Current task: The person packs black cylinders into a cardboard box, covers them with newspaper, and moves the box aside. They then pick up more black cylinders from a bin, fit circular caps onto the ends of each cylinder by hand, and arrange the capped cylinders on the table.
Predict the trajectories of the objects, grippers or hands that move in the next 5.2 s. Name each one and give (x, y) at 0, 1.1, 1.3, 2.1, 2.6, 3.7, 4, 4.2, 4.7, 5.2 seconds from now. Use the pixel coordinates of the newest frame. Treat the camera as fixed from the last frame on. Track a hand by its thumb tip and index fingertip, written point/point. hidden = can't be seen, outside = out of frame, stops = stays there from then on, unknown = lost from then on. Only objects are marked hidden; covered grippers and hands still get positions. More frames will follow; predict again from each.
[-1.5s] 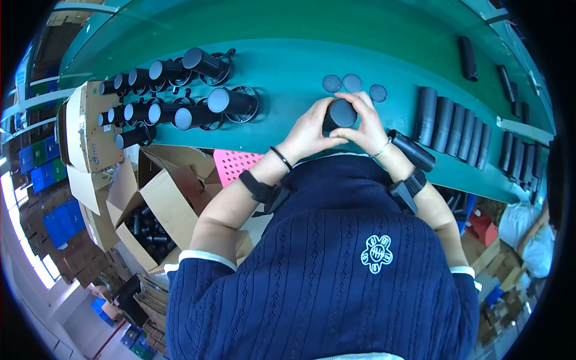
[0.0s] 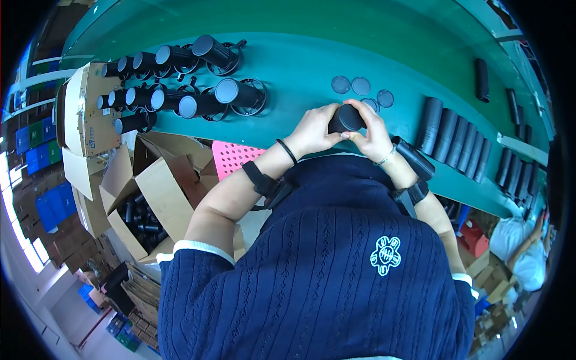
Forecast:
black capped cylinder: (345, 121) (336, 117) (333, 117) (334, 124) (337, 126) (361, 94) (367, 100) (345, 101) (330, 108) (335, 117)
left hand: (348, 136)/(341, 108) (343, 135)/(333, 106) (338, 134)/(330, 109) (340, 140)/(337, 110) (342, 143)/(341, 111) (378, 118)/(373, 75) (379, 123)/(379, 81) (353, 123)/(351, 83) (335, 123)/(328, 94) (340, 131)/(334, 102)
right hand: (344, 135)/(344, 100) (337, 132)/(336, 94) (333, 130)/(333, 95) (336, 143)/(339, 105) (347, 121)/(339, 109) (353, 112)/(354, 78) (356, 115)/(357, 80) (355, 122)/(354, 79) (331, 123)/(333, 88) (335, 135)/(335, 98)

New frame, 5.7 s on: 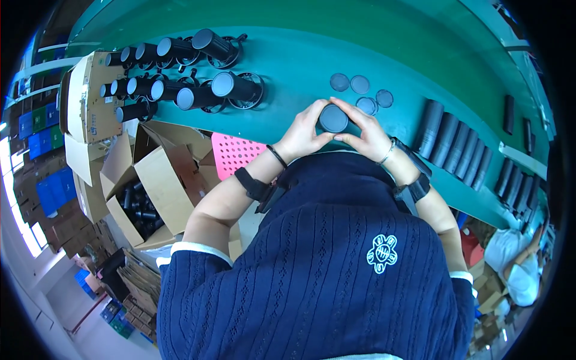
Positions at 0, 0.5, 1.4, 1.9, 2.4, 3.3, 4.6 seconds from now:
black capped cylinder: (332, 120) (340, 114) (338, 117) (341, 108) (342, 124) (345, 123) (393, 102)
left hand: (334, 133)/(333, 103) (342, 128)/(339, 95) (353, 123)/(350, 105) (349, 125)/(344, 89) (343, 139)/(344, 106) (346, 138)/(345, 107) (407, 126)/(400, 86)
right hand: (337, 140)/(333, 99) (348, 114)/(342, 92) (350, 107)/(342, 105) (344, 124)/(341, 91) (349, 142)/(344, 104) (340, 139)/(348, 103) (373, 134)/(386, 100)

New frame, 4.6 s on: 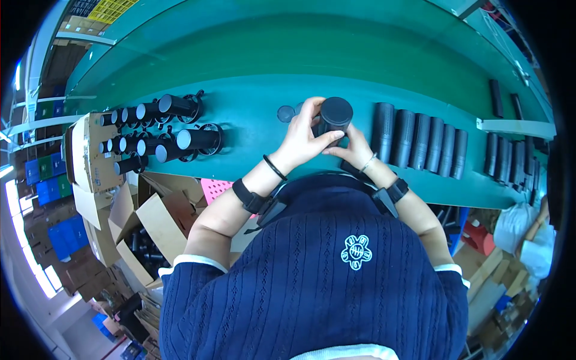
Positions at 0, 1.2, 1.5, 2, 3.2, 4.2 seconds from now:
black capped cylinder: (333, 118) (325, 142) (324, 144) (321, 145) (318, 150) (307, 151)
left hand: (344, 137)/(330, 102) (328, 158)/(325, 124) (326, 155)/(324, 125) (328, 161)/(322, 133) (324, 164)/(315, 141) (316, 166)/(310, 140)
right hand: (326, 153)/(333, 118) (322, 160)/(325, 123) (322, 157)/(327, 129) (321, 157)/(321, 126) (318, 165)/(320, 133) (308, 167)/(310, 134)

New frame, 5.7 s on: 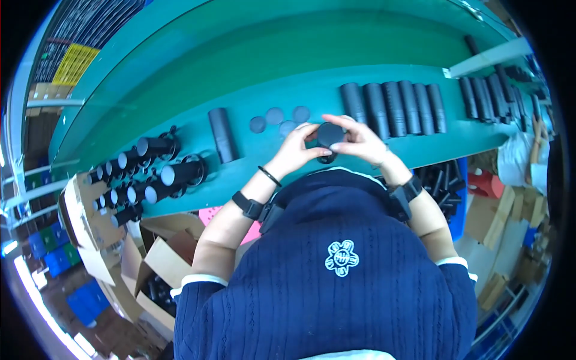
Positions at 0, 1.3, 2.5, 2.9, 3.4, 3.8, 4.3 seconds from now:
black capped cylinder: (329, 140) (303, 129) (326, 132) (327, 135) (341, 114) (402, 35) (422, 34)
black capped cylinder: (354, 105) (354, 105) (354, 105) (354, 105) (354, 105) (347, 117) (334, 116)
left hand: (327, 155)/(324, 127) (325, 144)/(312, 108) (333, 151)/(321, 122) (335, 152)/(323, 124) (333, 126)/(318, 95) (358, 106)/(325, 85) (339, 136)/(338, 106)
right hand: (335, 149)/(326, 120) (320, 142)/(320, 111) (328, 153)/(321, 118) (332, 158)/(324, 120) (342, 152)/(337, 111) (396, 47)/(404, 42) (390, 52)/(389, 42)

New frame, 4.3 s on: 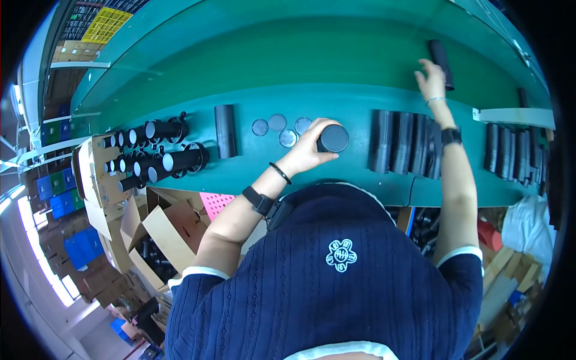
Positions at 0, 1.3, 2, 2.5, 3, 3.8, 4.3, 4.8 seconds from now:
black capped cylinder: (332, 139) (317, 151) (352, 92) (435, 70) stops
black capped cylinder: (382, 141) (382, 141) (382, 141) (373, 145) (343, 152) (343, 153) (336, 159) (334, 159)
left hand: (336, 158)/(342, 128) (333, 155)/(331, 128) (335, 119)/(314, 84) (385, 136)/(364, 115) (348, 169)/(353, 134) (348, 165)/(347, 131) (339, 169)/(341, 138) (342, 167)/(341, 137)
right hand: (419, 76)/(420, 65) (324, 162)/(330, 124) (358, 120)/(374, 88) (409, 89)/(412, 78) (357, 148)/(351, 130) (341, 167)/(351, 132) (336, 172)/(344, 136) (335, 172)/(345, 134)

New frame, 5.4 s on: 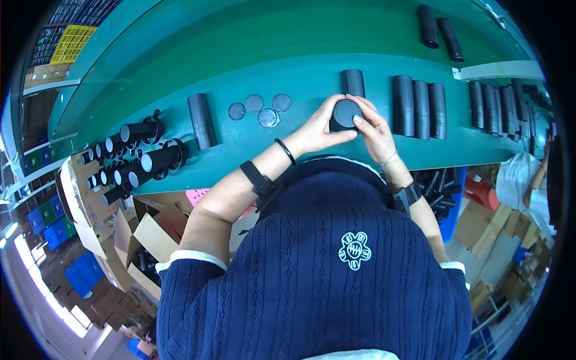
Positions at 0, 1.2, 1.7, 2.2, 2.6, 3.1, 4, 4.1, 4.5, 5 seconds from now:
black capped cylinder: (345, 116) (338, 117) (386, 51) (392, 18) (411, 22) stops
black capped cylinder: (354, 95) (354, 95) (354, 95) (357, 91) (351, 100) (358, 119) (343, 107) (335, 120) (314, 137) (310, 149)
left hand: (353, 132)/(346, 98) (337, 142)/(341, 95) (336, 77)/(321, 73) (349, 120)/(351, 86) (346, 124)/(349, 92) (358, 145)/(351, 107) (344, 120)/(342, 93) (344, 120)/(343, 93) (338, 144)/(331, 119) (328, 158)/(323, 130)
right hand: (356, 117)/(348, 98) (343, 129)/(344, 92) (383, 72)/(397, 53) (393, 33)/(403, 21) (358, 95)/(353, 89) (363, 110)/(357, 104) (334, 115)/(343, 87) (336, 113)/(342, 88) (344, 129)/(335, 111) (339, 145)/(329, 128)

